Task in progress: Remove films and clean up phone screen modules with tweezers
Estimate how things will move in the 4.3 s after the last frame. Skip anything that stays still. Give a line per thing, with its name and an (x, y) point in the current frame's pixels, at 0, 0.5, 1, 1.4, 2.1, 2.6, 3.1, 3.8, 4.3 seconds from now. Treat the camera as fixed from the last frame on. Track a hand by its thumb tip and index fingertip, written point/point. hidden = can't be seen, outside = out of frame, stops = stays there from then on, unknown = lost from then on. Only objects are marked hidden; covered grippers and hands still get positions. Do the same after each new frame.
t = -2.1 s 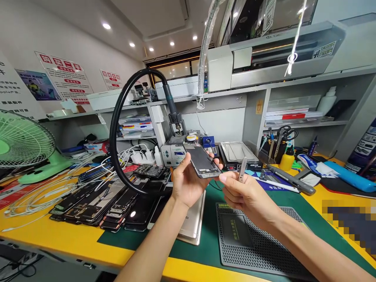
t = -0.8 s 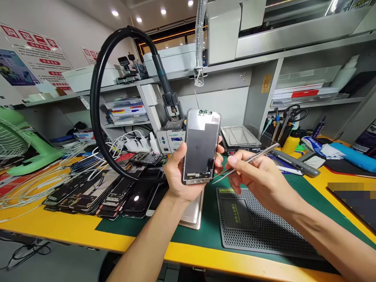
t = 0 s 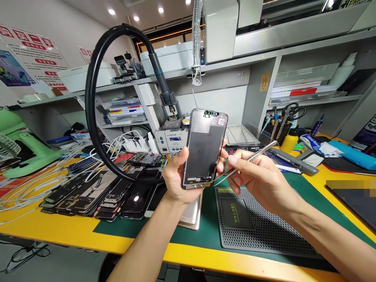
phone screen module with red-marked sticker: (205, 148) (205, 148) (202, 148) (203, 147) (209, 149) (213, 150) (202, 147) (206, 147) (199, 148)
metal tweezers: (245, 163) (245, 165) (238, 168) (238, 166) (243, 168) (243, 169) (245, 171) stops
left hand: (188, 143)/(221, 142) (188, 145)/(213, 134) (186, 144)/(217, 140) (188, 145)/(213, 136) (198, 151)/(219, 148) (204, 155)/(225, 154) (194, 144)/(212, 141) (199, 150)/(216, 145) (189, 141)/(210, 139)
right hand: (229, 159)/(231, 172) (231, 162)/(230, 173) (225, 165)/(226, 175) (226, 164)/(226, 176) (222, 166)/(226, 180) (221, 167)/(229, 185) (217, 171)/(224, 184) (222, 168)/(229, 183) (221, 170)/(227, 185)

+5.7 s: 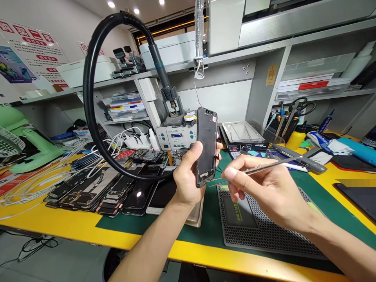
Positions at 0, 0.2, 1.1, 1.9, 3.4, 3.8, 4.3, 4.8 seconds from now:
phone screen module with red-marked sticker: (207, 146) (205, 147) (197, 145) (202, 139) (208, 139) (201, 146) (220, 160) (236, 186)
metal tweezers: (254, 171) (254, 171) (254, 176) (261, 184) (254, 186) (288, 150) (282, 133) (272, 134)
left hand: (197, 140)/(219, 140) (196, 140)/(216, 139) (189, 137)/(207, 141) (202, 141)/(210, 142) (209, 142)/(213, 145) (189, 132)/(214, 133) (206, 146)/(237, 154) (213, 143)/(221, 152)
right hand: (223, 172)/(230, 187) (223, 172)/(230, 187) (224, 176)/(223, 186) (223, 183)/(220, 184) (221, 183)/(218, 187) (271, 137)/(263, 171) (250, 134)/(251, 153) (241, 145)/(268, 158)

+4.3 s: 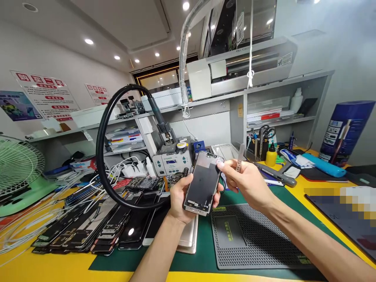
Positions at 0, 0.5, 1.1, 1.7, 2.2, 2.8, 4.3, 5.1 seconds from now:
phone screen module with red-marked sticker: (203, 183) (217, 205) (214, 201) (207, 176) (210, 173) (210, 172) (217, 170) (144, 218)
metal tweezers: (240, 161) (237, 161) (234, 164) (247, 169) (250, 174) (251, 175) hidden (241, 176)
left hand: (192, 173)/(216, 178) (197, 170)/(204, 177) (199, 170)/(199, 182) (199, 176)/(205, 171) (200, 180)/(207, 172) (202, 181)/(208, 172) (229, 195)/(202, 165) (147, 253)/(136, 215)
right hand: (219, 163)/(225, 176) (217, 171)/(238, 178) (213, 172)/(230, 181) (218, 170)/(215, 168) stops

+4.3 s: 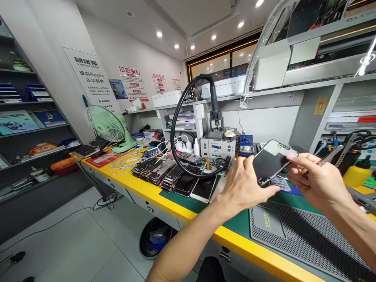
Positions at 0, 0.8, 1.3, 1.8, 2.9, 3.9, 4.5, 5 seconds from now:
phone screen module with red-marked sticker: (271, 161) (206, 174) (123, 163) (137, 165) (161, 166) hidden hidden hidden
metal tweezers: hidden (303, 172) hidden hidden (291, 173) (286, 175) stops
left hand: (279, 186)/(254, 153) (207, 193)/(200, 170) (114, 160)/(131, 162) (134, 165)/(141, 167) (162, 161)/(160, 158) (165, 169)/(163, 165) stops

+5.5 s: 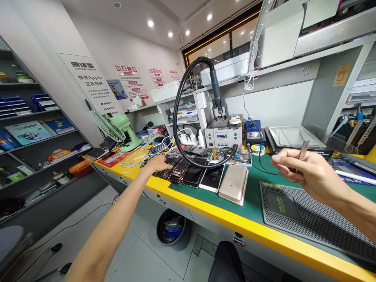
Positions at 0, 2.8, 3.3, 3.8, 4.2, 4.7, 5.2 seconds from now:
phone screen module with white QR label: hidden hidden hidden hidden (262, 155) (272, 160) (267, 153)
metal tweezers: (301, 157) hidden hidden (295, 148) (292, 146) (308, 144) (328, 138)

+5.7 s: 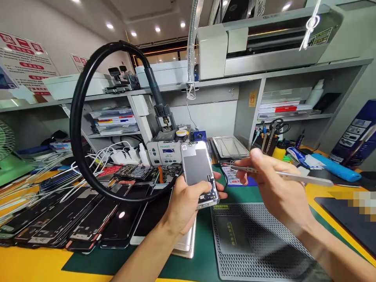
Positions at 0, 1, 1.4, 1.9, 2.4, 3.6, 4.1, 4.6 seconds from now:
phone screen module with white QR label: (199, 173) (189, 169) (189, 168) (190, 169) (198, 171) (187, 173) stops
metal tweezers: (281, 175) (247, 214) (250, 213) (265, 199) (252, 214) (237, 212) (235, 212) (234, 211)
left hand: (215, 183)/(217, 174) (204, 176)/(207, 168) (207, 174)/(208, 167) (201, 176)/(210, 172) (190, 171)/(209, 169) (179, 180)/(194, 161) (182, 184)/(202, 172) (185, 186)/(204, 176)
right hand: (252, 151)/(237, 166) (221, 192)/(211, 184) (222, 189)/(212, 182) (234, 175)/(223, 174) (221, 186)/(218, 189) (224, 196)/(217, 193) (225, 197)/(216, 198) (223, 201)/(215, 200)

